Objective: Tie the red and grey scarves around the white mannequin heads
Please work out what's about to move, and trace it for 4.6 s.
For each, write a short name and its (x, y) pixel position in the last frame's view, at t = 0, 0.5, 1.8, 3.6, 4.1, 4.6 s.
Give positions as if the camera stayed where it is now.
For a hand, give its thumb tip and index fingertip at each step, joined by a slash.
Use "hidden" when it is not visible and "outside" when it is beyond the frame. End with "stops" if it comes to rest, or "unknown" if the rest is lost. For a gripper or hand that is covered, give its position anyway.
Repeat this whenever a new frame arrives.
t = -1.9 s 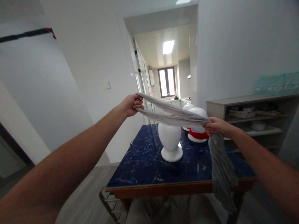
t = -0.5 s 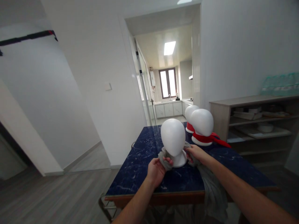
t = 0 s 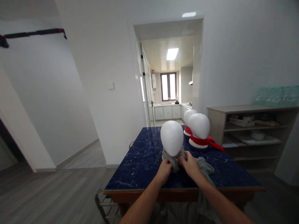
grey scarf: (201, 167) (200, 171) (175, 166) (193, 159) (196, 158) (191, 159)
left hand: (177, 164)/(178, 160) (179, 164)/(175, 156) (174, 159)/(170, 156) (167, 167)/(164, 149) stops
right hand: (181, 157)/(181, 155) (173, 161)/(171, 160) (179, 172)/(174, 162) (206, 161)/(207, 162) unknown

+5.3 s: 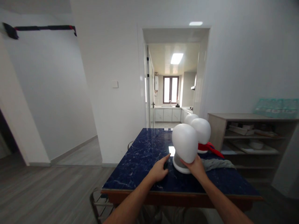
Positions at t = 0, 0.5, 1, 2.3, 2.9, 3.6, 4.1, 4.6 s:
grey scarf: (209, 164) (214, 164) (211, 165) (216, 167) stops
white mannequin head: (185, 146) (223, 149) (216, 150) stops
left hand: (166, 171)/(171, 154) (167, 169)/(168, 153) (166, 169)/(168, 154) (158, 157)/(156, 152) stops
right hand: (183, 156)/(186, 151) (217, 161)/(224, 154) (216, 167)/(228, 160) (172, 161)/(174, 154) (172, 161)/(174, 154) unknown

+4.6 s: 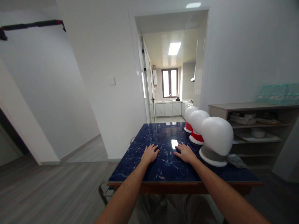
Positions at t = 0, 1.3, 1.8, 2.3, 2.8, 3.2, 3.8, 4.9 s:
grey scarf: (215, 156) (215, 156) (215, 156) (215, 156) (196, 155) (179, 147) (207, 154) (199, 153)
white mannequin head: (216, 139) (216, 139) (216, 139) (216, 139) (193, 136) (167, 128) (165, 129) (165, 129)
right hand: (174, 153)/(175, 147) (174, 153)/(175, 147) (175, 146)/(174, 145) (208, 129)/(218, 117) (187, 129)/(196, 114) (160, 121)/(170, 112) (172, 125)/(176, 122) (173, 146)/(171, 144)

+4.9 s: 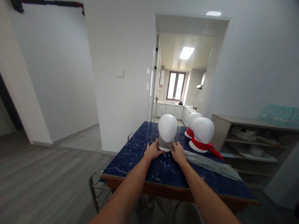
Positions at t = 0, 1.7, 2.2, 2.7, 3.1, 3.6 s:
grey scarf: (199, 161) (205, 180) (215, 168) (207, 171) (175, 163) (185, 164)
left hand: (165, 152)/(159, 139) (162, 150)/(162, 142) (150, 145)/(148, 136) (149, 145)/(150, 138) (151, 145)/(151, 138) (152, 141)/(152, 137)

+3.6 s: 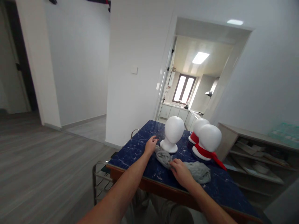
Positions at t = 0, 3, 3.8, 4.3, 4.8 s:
grey scarf: (187, 168) (175, 172) stops
white mannequin head: (173, 133) hidden (151, 117) stops
white mannequin head: (208, 141) (208, 141) (208, 140) (207, 139) (196, 136)
red scarf: (210, 155) (210, 155) (202, 151) (206, 152) (193, 149)
right hand: (172, 168)/(168, 166) (202, 155)/(199, 160) (208, 145)/(218, 145) (203, 132)/(222, 130) (192, 129)/(209, 127)

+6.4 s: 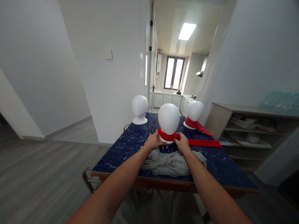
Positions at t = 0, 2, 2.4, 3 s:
red scarf: (191, 142) (207, 174) (201, 169) (188, 160)
left hand: (167, 145)/(161, 131) (160, 140)/(157, 129) (147, 136)/(149, 138) (144, 136)/(146, 137)

